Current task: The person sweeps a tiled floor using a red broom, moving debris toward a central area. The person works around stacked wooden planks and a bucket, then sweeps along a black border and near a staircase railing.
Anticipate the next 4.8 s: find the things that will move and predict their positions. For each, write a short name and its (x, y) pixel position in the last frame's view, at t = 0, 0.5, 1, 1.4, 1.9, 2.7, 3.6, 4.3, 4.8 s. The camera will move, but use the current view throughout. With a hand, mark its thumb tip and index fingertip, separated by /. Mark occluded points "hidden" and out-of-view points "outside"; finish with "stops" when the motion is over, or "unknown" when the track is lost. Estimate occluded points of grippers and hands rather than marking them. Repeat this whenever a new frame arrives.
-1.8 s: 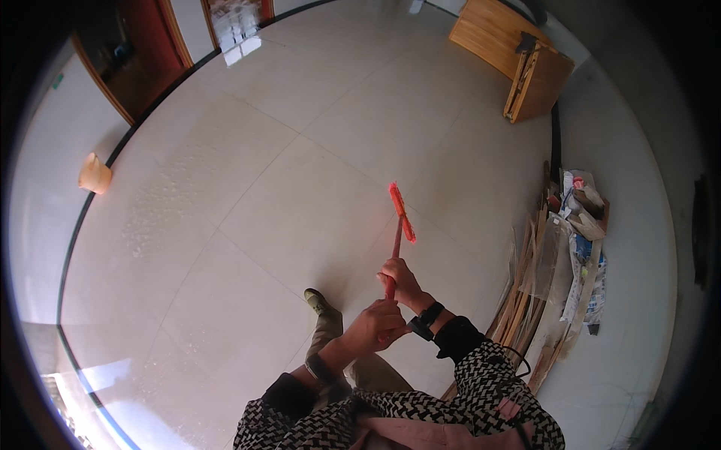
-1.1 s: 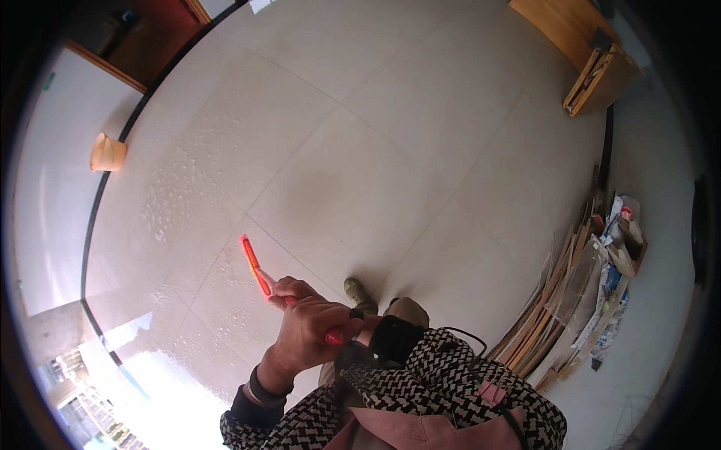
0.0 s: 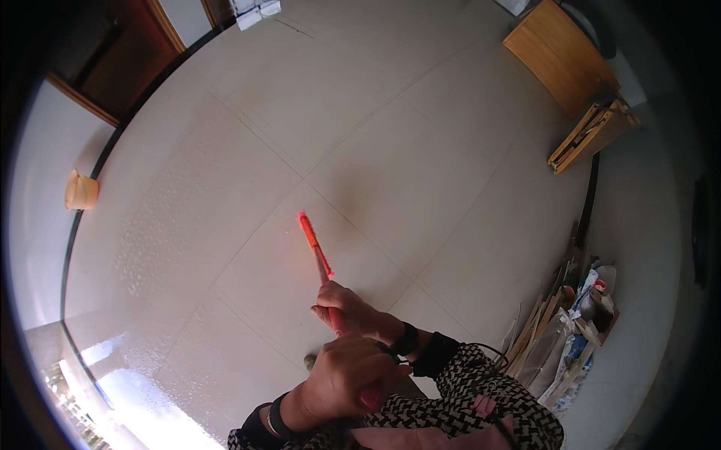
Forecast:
red broom: (319, 262) (261, 277) (274, 299) (200, 365) (170, 408) (314, 332) (234, 132) (145, 159) (165, 133)
left hand: (388, 365)/(372, 376) (266, 326)/(262, 335) (318, 402)/(298, 406) (215, 433)/(206, 436) outside (303, 437)/(300, 429) (219, 114)/(220, 121) (138, 152)/(133, 158) (161, 122)/(159, 126)
right hand: (317, 314)/(332, 315) (243, 322)/(252, 323) (288, 340)/(300, 340) (211, 394)/(219, 394) (203, 423)/(203, 420) (309, 338)/(320, 325) (238, 158)/(251, 152) (155, 194)/(165, 194) (192, 150)/(199, 147)

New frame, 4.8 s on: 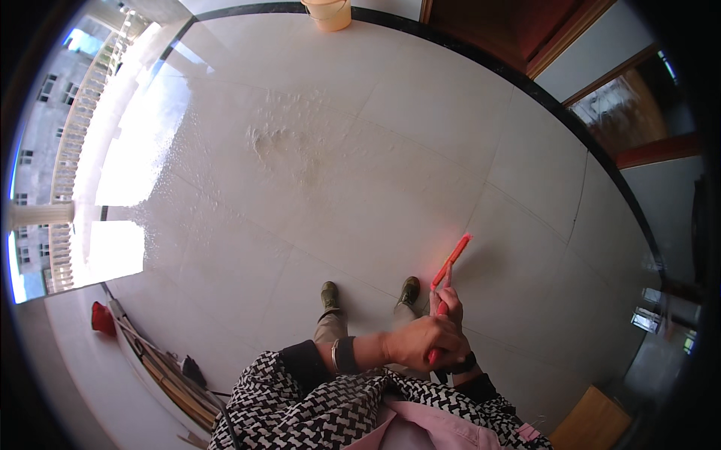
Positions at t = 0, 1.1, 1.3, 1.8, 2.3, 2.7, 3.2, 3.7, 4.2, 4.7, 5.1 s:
red broom: (448, 273) (298, 267) (230, 231) (427, 251) (543, 218) (442, 118) (506, 228) (255, 120) (364, 194) (256, 103) (443, 97)
left hand: (451, 360)/(448, 355) (261, 344)/(249, 341) (247, 305)/(241, 305) (357, 376)/(358, 368) (515, 234)/(516, 233) (480, 182)/(482, 184) (455, 247)/(460, 246) (271, 184)/(269, 184) (268, 238)/(272, 236) (266, 169)/(262, 167) (375, 97)/(370, 94)
right hand: (434, 291)/(438, 297) (284, 291)/(291, 294) (226, 263)/(228, 261) (375, 275)/(380, 278) (502, 221)/(504, 227) (414, 151)/(415, 137) (445, 231)/(447, 236) (240, 156)/(246, 158) (317, 218)/(321, 224) (249, 143)/(254, 149) (378, 119)/(384, 123)

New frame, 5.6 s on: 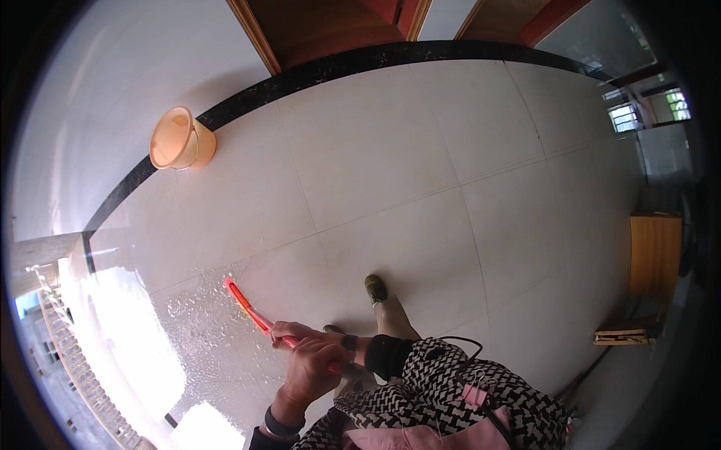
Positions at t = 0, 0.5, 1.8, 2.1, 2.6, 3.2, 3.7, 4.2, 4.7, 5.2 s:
red broom: (257, 321) (298, 229) (174, 369) (164, 336) (151, 284) (143, 239) (94, 314) (99, 249) (70, 259) (82, 215)
left hand: (344, 356)/(345, 355) (270, 308)/(268, 313) (220, 400)/(218, 402) (209, 419)/(199, 417) (152, 329)/(147, 336) (131, 301)/(129, 298) (103, 315)/(100, 319) (84, 287)/(85, 291) (69, 259)/(67, 263) (70, 240)/(71, 243)
right hand: (283, 338)/(292, 341) (290, 269)/(298, 267) (200, 381)/(201, 378) (205, 356)/(207, 354) (174, 311)/(178, 309) (172, 259)/(176, 258) (110, 324)/(107, 319) (124, 263)/(126, 261) (86, 273)/(86, 270) (98, 227)/(99, 226)

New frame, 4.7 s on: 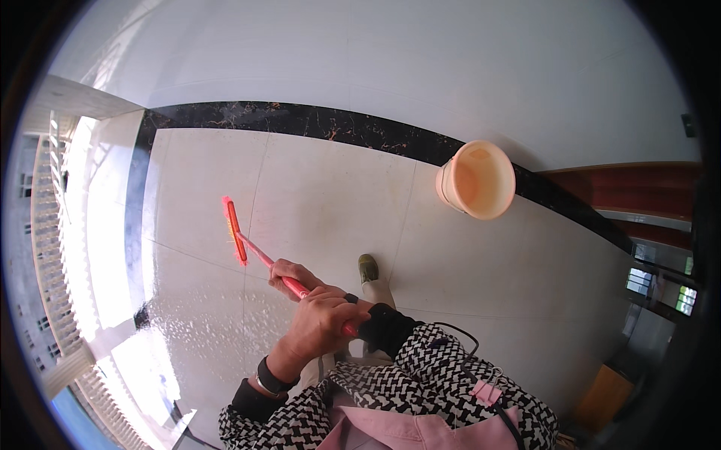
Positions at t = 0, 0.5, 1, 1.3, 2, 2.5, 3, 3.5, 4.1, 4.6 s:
red broom: (255, 250) (313, 161) (124, 215) (201, 144) (148, 112) (149, 108) (104, 118) (123, 111) (125, 103) (66, 148)
left hand: (367, 316)/(351, 320) (289, 215)/(282, 220) (141, 247)/(132, 248) (167, 200)/(162, 206) (129, 133)/(123, 135) (109, 125)/(109, 134) (81, 142)/(79, 145) (87, 132)/(89, 137) (97, 119)/(98, 122) (66, 145)/(64, 150)
right hand: (273, 282)/(278, 277) (310, 192)/(317, 194) (141, 246)/(143, 243) (220, 179)/(227, 179) (159, 149)/(162, 146) (143, 140)/(147, 139) (111, 144)/(114, 142) (126, 147)/(127, 144) (133, 126)/(134, 126) (69, 162)/(71, 162)

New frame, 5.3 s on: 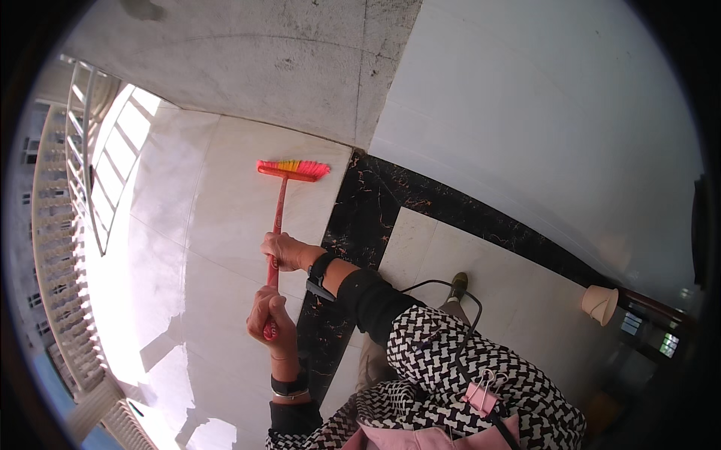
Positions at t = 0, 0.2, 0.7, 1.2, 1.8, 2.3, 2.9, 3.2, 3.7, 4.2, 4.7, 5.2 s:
red broom: (281, 202) (235, 262) (514, 314) (543, 413) (521, 444) (506, 443) (514, 436) (535, 433) (565, 421) (501, 442) (526, 438) (483, 445)
left hand: (275, 290)/(282, 303) (351, 313)/(343, 325) (492, 397)/(489, 393) (533, 437)/(537, 438) (572, 426)/(571, 428) (588, 407)/(583, 403) (574, 430)/(570, 424) (586, 424)/(581, 419) (575, 429)/(579, 426) outside/(530, 447) outside/(539, 448) (518, 440)/(515, 442)
right hand: (274, 258)/(275, 256) (261, 303)/(256, 293) (451, 329)/(455, 325) (512, 398)/(515, 395) (518, 403)/(512, 403) (536, 397)/(527, 398) (535, 404)/(530, 404) (546, 401)/(542, 401) (571, 399)/(566, 400) (497, 420)/(496, 422) (528, 415)/(525, 416) (487, 420)/(483, 420)

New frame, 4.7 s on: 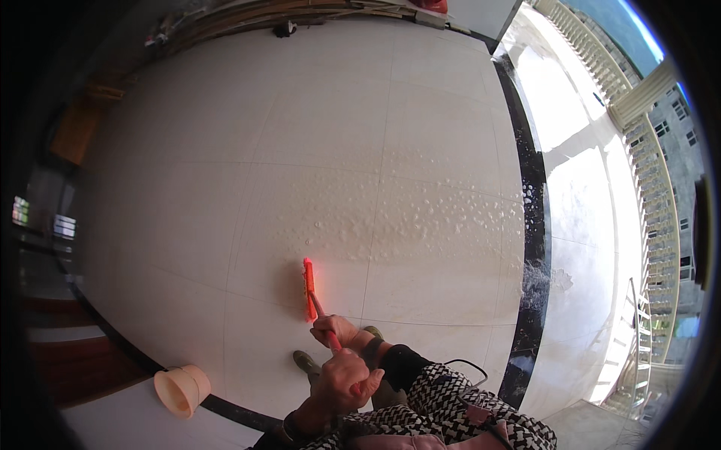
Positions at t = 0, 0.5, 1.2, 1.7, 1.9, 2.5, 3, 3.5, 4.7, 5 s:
red broom: (317, 305) (466, 326) (150, 264) (275, 241) (265, 242) (383, 265) (311, 201) (176, 201) (403, 184) (411, 149)
left hand: (381, 370)/(359, 383) (407, 360)/(411, 354) (213, 284)/(195, 262) (337, 249)/(337, 255) (330, 257)/(327, 263) (435, 288)/(430, 292) (389, 224)/(375, 225) (214, 218)/(209, 225) (443, 219)/(435, 223) (448, 188)/(436, 190)
right hand: (318, 333)/(327, 332) (426, 332)/(436, 334) (187, 280)/(189, 283) (266, 243)/(272, 260) (251, 262)/(261, 274) (413, 306)/(421, 309) (379, 233)/(382, 235) (190, 216)/(189, 212) (411, 200)/(421, 197) (403, 167)/(414, 161)

